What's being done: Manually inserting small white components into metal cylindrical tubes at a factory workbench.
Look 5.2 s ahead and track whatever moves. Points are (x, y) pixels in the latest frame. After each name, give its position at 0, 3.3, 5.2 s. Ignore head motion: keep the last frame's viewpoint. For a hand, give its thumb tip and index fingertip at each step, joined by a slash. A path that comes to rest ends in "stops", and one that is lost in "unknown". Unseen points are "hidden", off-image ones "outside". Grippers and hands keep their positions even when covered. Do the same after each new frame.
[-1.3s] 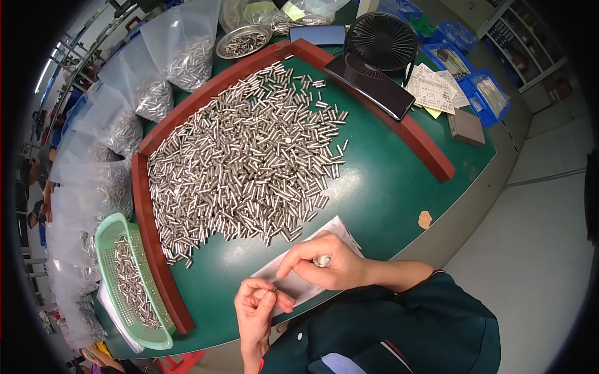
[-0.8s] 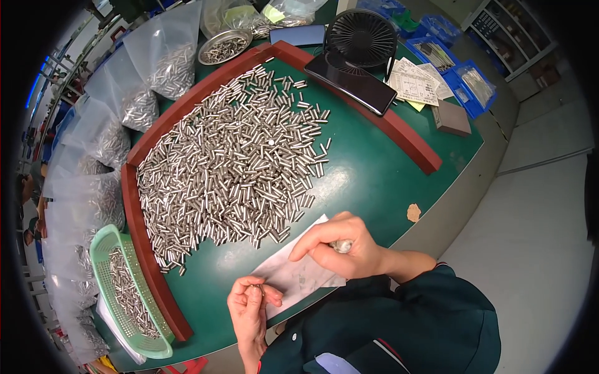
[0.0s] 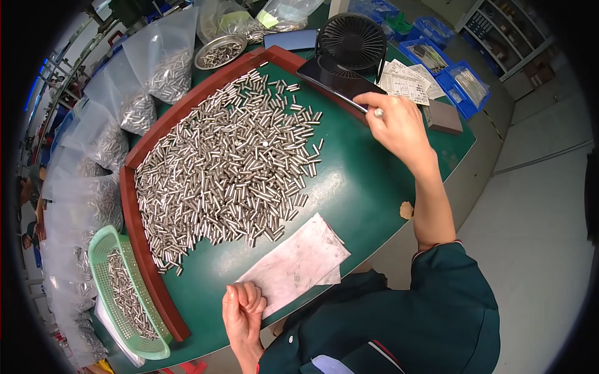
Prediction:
dark-bladed hand tool with wrapped handle: (378, 113) (355, 157) (375, 110)
right hand: (373, 112)/(361, 103) (356, 153)/(342, 144) (371, 110)/(356, 101)

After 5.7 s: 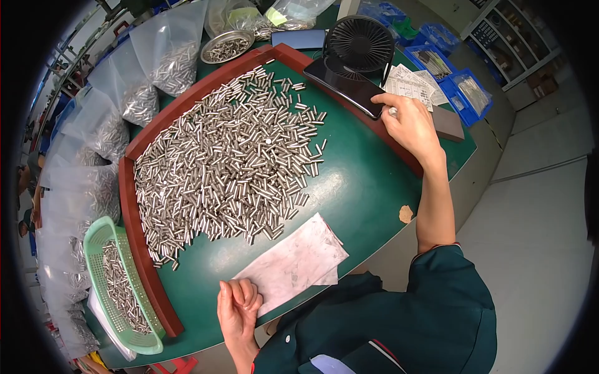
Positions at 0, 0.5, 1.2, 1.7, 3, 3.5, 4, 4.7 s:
dark-bladed hand tool with wrapped handle: (393, 112) (414, 165) (320, 273) (322, 269) (286, 271) (284, 275) (282, 279) (280, 273)
small metal tube: hidden hidden hidden (264, 268) (266, 274) (257, 278) (247, 282) hidden
left hand: (218, 282)/(237, 304) (217, 284)/(235, 306) (244, 260)/(239, 262) (258, 271)/(253, 273) (263, 279)/(258, 279) (263, 278)/(259, 280) (243, 284)/(247, 278) (232, 257)/(232, 263)
right hand: (388, 112)/(377, 101) (394, 154)/(385, 146) (329, 256)/(314, 278) (339, 246)/(324, 274) (291, 230)/(300, 262) (271, 263)/(281, 280) (282, 238)/(295, 267) (283, 234)/(298, 261)

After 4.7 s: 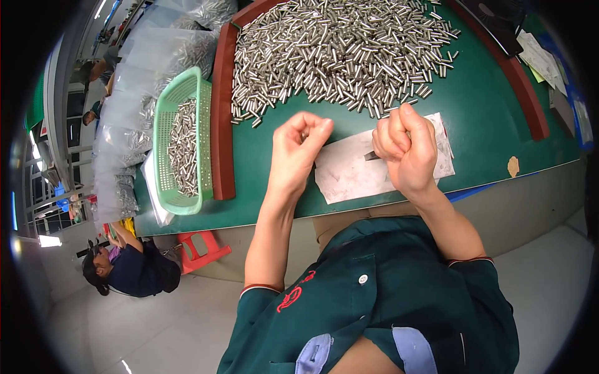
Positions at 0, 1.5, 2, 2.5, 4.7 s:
left hand: (329, 122)/(325, 131) (345, 168)/(341, 167) (345, 167)/(342, 166) (338, 164)/(333, 161) (322, 151)/(334, 150)

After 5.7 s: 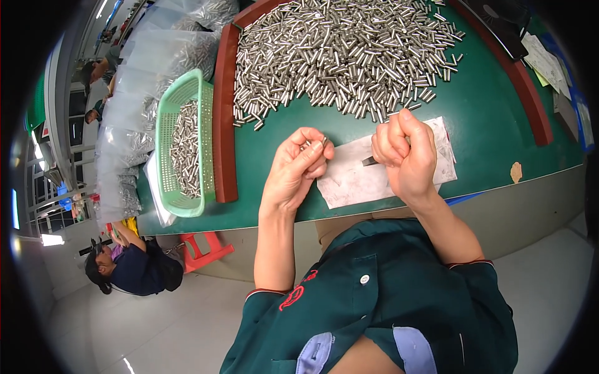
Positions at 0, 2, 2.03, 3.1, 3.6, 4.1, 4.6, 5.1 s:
small metal tube: (323, 142) (361, 168) (361, 167) (360, 167) (360, 167) (341, 161) hidden hidden
left hand: (316, 140)/(322, 138) (355, 173)/(348, 174) (355, 173)/(348, 174) (355, 173)/(347, 174) (355, 173)/(347, 174) (333, 160)/(342, 154) (339, 112)/(328, 111) (339, 159)/(335, 158)

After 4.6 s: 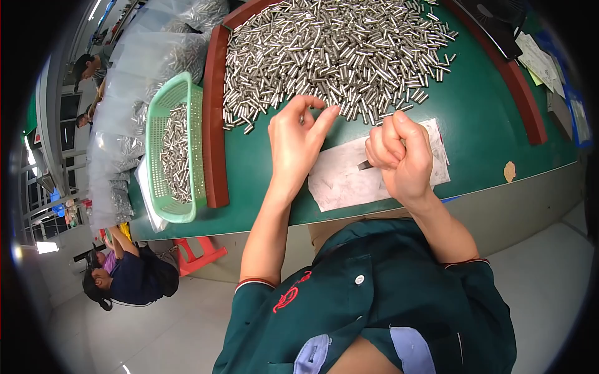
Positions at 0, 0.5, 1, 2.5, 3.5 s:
dark-bladed hand tool with wrapped handle: (376, 162) (376, 160) (374, 154) hidden (365, 154)
small metal tube: hidden (339, 160) (342, 163) (343, 163) (313, 152)
left hand: (331, 113)/(319, 113) (331, 161)/(327, 160) (333, 168)/(329, 166) (335, 166)/(330, 164) (303, 147)/(323, 144)

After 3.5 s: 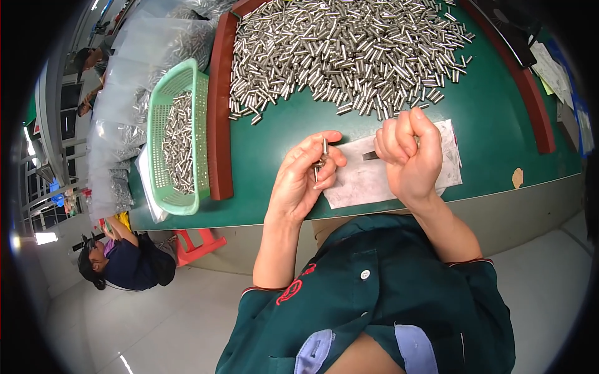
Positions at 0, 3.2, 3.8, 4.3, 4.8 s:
small metal tube: hidden (335, 150) (354, 167) stops
left hand: (315, 141)/(335, 139) (327, 144)/(336, 144) (350, 169)/(343, 165) (349, 168)/(342, 169) (349, 169)/(341, 170)

